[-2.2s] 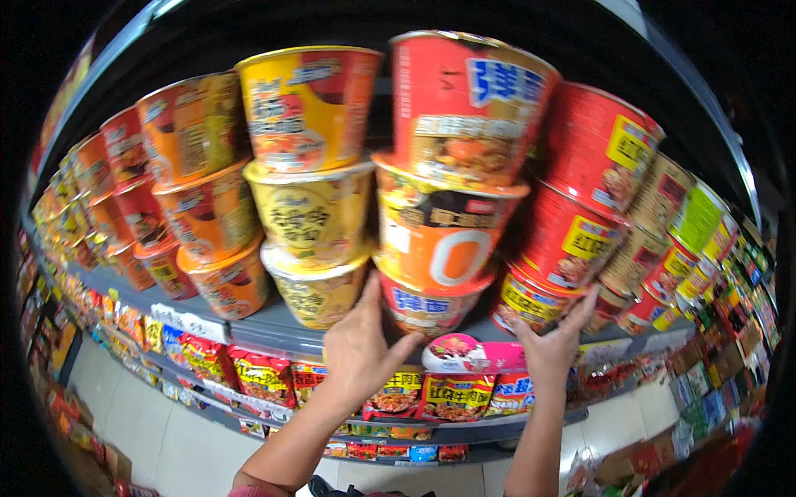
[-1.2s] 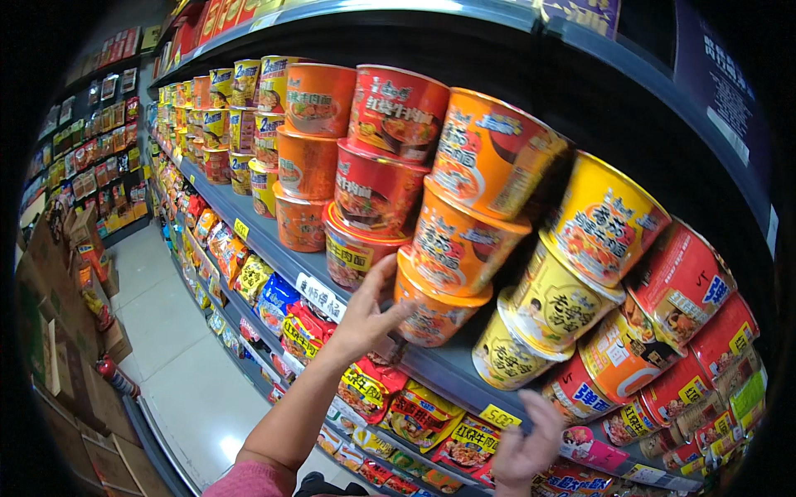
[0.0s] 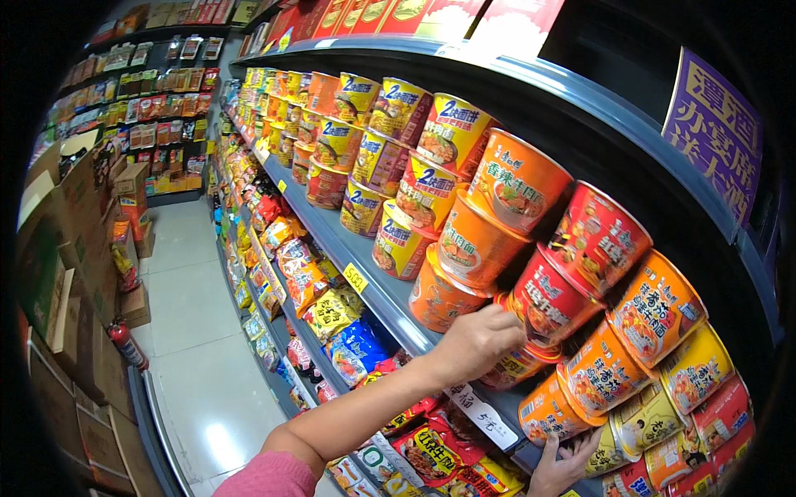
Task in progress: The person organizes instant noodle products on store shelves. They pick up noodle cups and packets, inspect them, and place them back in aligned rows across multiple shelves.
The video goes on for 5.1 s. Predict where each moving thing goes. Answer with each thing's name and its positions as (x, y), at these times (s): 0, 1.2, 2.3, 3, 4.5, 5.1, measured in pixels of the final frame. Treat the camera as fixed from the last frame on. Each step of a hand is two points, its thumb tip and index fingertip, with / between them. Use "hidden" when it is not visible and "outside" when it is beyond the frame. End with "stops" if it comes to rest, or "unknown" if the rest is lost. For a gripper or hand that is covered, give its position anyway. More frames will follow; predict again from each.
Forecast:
purple instant noodle cup: hidden (311, 90) (311, 90) (326, 95) (294, 83) (249, 177)
left hand: (514, 346)/(520, 342) (228, 329)/(233, 318) (190, 253)/(194, 248) (187, 227)/(192, 226) (182, 232)/(186, 231) (182, 184)/(198, 171)
right hand: (550, 437)/(599, 426) (342, 294)/(346, 295) (274, 149)/(277, 147) (326, 82)/(334, 79) (273, 94)/(308, 68) (230, 167)/(255, 170)

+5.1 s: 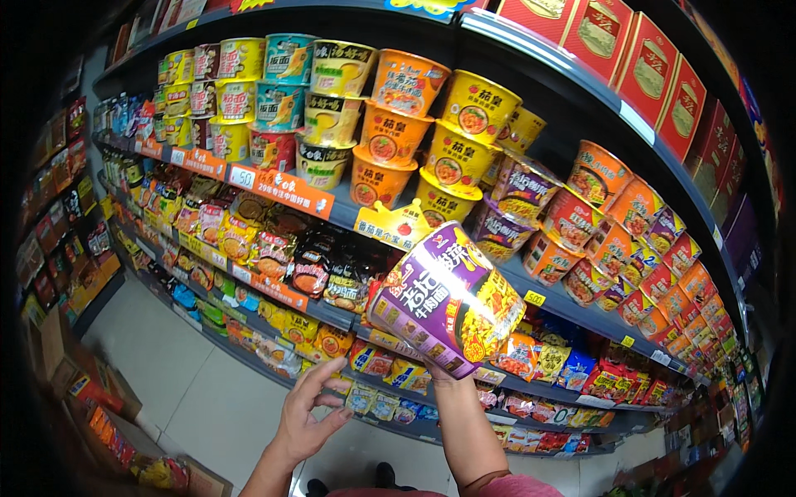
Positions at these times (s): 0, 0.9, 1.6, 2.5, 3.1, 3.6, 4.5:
purple instant noodle cup: (448, 301) (320, 356) (305, 364) (449, 279) (554, 146) (542, 141) (544, 146)
left hand: (352, 414)/(338, 360) (260, 369)/(296, 335) (249, 363)/(301, 341) (374, 325)/(385, 294) (405, 285)/(413, 278) (404, 279)/(417, 272) (328, 222)/(339, 197)
right hand: (486, 326)/(445, 282) (326, 405)/(324, 315) (333, 425)/(340, 318) (465, 335)/(483, 290) (561, 190)/(571, 138) (559, 168)/(571, 137) (449, 267)/(464, 243)

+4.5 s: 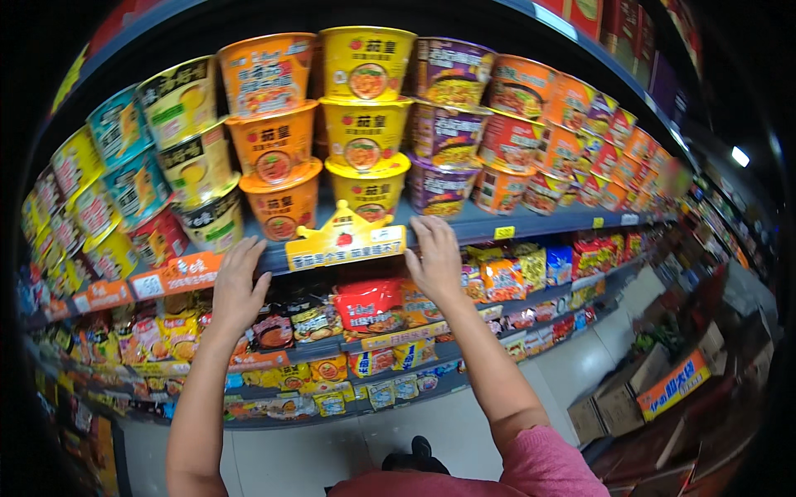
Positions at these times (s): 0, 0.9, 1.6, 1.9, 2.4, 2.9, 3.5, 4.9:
left hand: (265, 276)/(260, 243) (294, 268)/(282, 238) (289, 267)/(278, 235) (285, 267)/(276, 234) (278, 268)/(271, 236) (324, 270)/(314, 236) (366, 285)/(350, 245) outside
right hand: (412, 251)/(417, 219) (427, 242)/(431, 215) (415, 242)/(415, 216) (407, 241)/(406, 219) (406, 239)/(405, 228) (412, 230)/(408, 226) (418, 226)/(410, 220) (483, 486)/(489, 482)

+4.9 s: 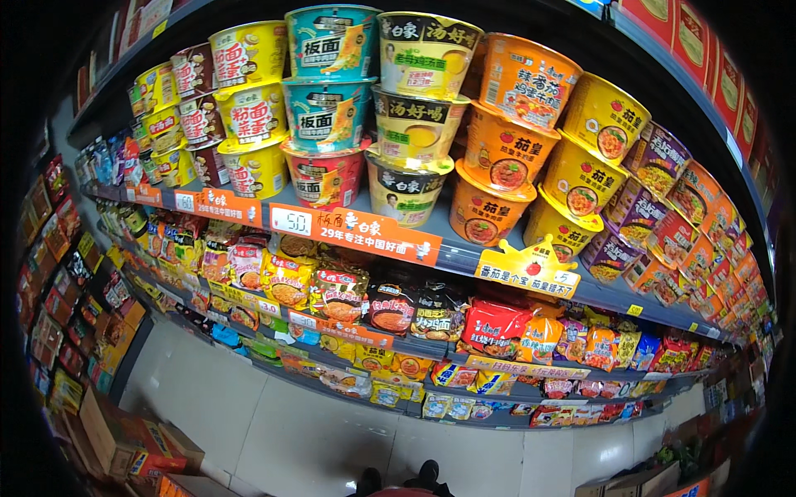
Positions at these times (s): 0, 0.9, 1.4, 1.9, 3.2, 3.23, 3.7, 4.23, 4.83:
left hand: outside (305, 286)/(306, 266) (280, 217)/(285, 194) (272, 216)/(283, 197) (277, 212)/(280, 205) (277, 211)/(280, 205) (278, 211)/(278, 209) (286, 210)/(284, 209) (290, 205)/(288, 206)
right hand: outside (485, 452)/(485, 452) (467, 444)/(468, 444) (445, 358)/(446, 355) (444, 264)/(449, 254) (446, 263)/(451, 254) (455, 255)/(457, 255) (455, 249)/(460, 253) (461, 245)/(467, 247)

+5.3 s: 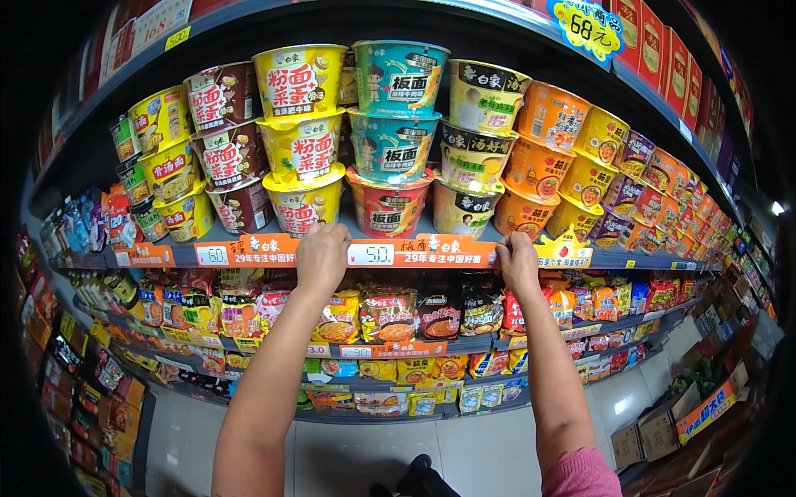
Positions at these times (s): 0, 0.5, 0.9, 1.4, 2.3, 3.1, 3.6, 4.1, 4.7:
left hand: (341, 241)/(342, 241) (342, 243)/(344, 241) (343, 243)/(345, 243) (337, 243)/(337, 241) (332, 245)/(331, 242) (331, 245)/(330, 240) (326, 244)/(325, 242) (325, 248)/(324, 238) (472, 88)/(445, 45)
right hand: (500, 245)/(506, 246) (500, 246)/(505, 247) (501, 247)/(507, 248) (494, 245)/(500, 245) (489, 246)/(494, 246) (487, 247)/(493, 247) (487, 248)/(495, 242) (509, 316)/(512, 312) (523, 376)/(526, 373)

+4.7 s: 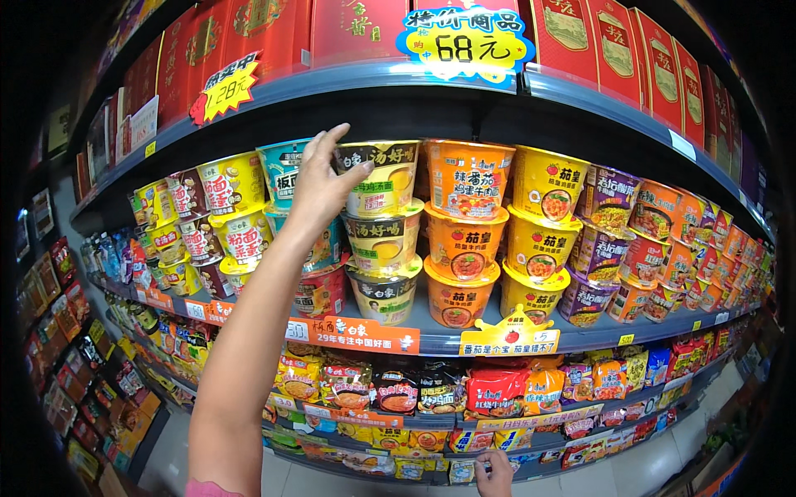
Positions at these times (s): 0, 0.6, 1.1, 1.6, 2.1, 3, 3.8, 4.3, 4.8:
pale yellow noodle cup with black band: (379, 178) (378, 169) (363, 151) (327, 191) (411, 361) (434, 391) (334, 492) outside outside
left hand: (366, 168)/(339, 127) (360, 157)/(328, 154) (311, 154)/(307, 161) (272, 214)/(302, 206) (368, 369)/(397, 357) (379, 379)/(412, 372) (307, 490)/(322, 479) outside/(306, 492) outside/(316, 496)
right hand: (476, 463)/(480, 461) (483, 473)/(488, 471) (486, 471)/(491, 467) (496, 458)/(501, 452) (430, 410)/(465, 351) (438, 448)/(495, 393) outside/(357, 495) outside outside

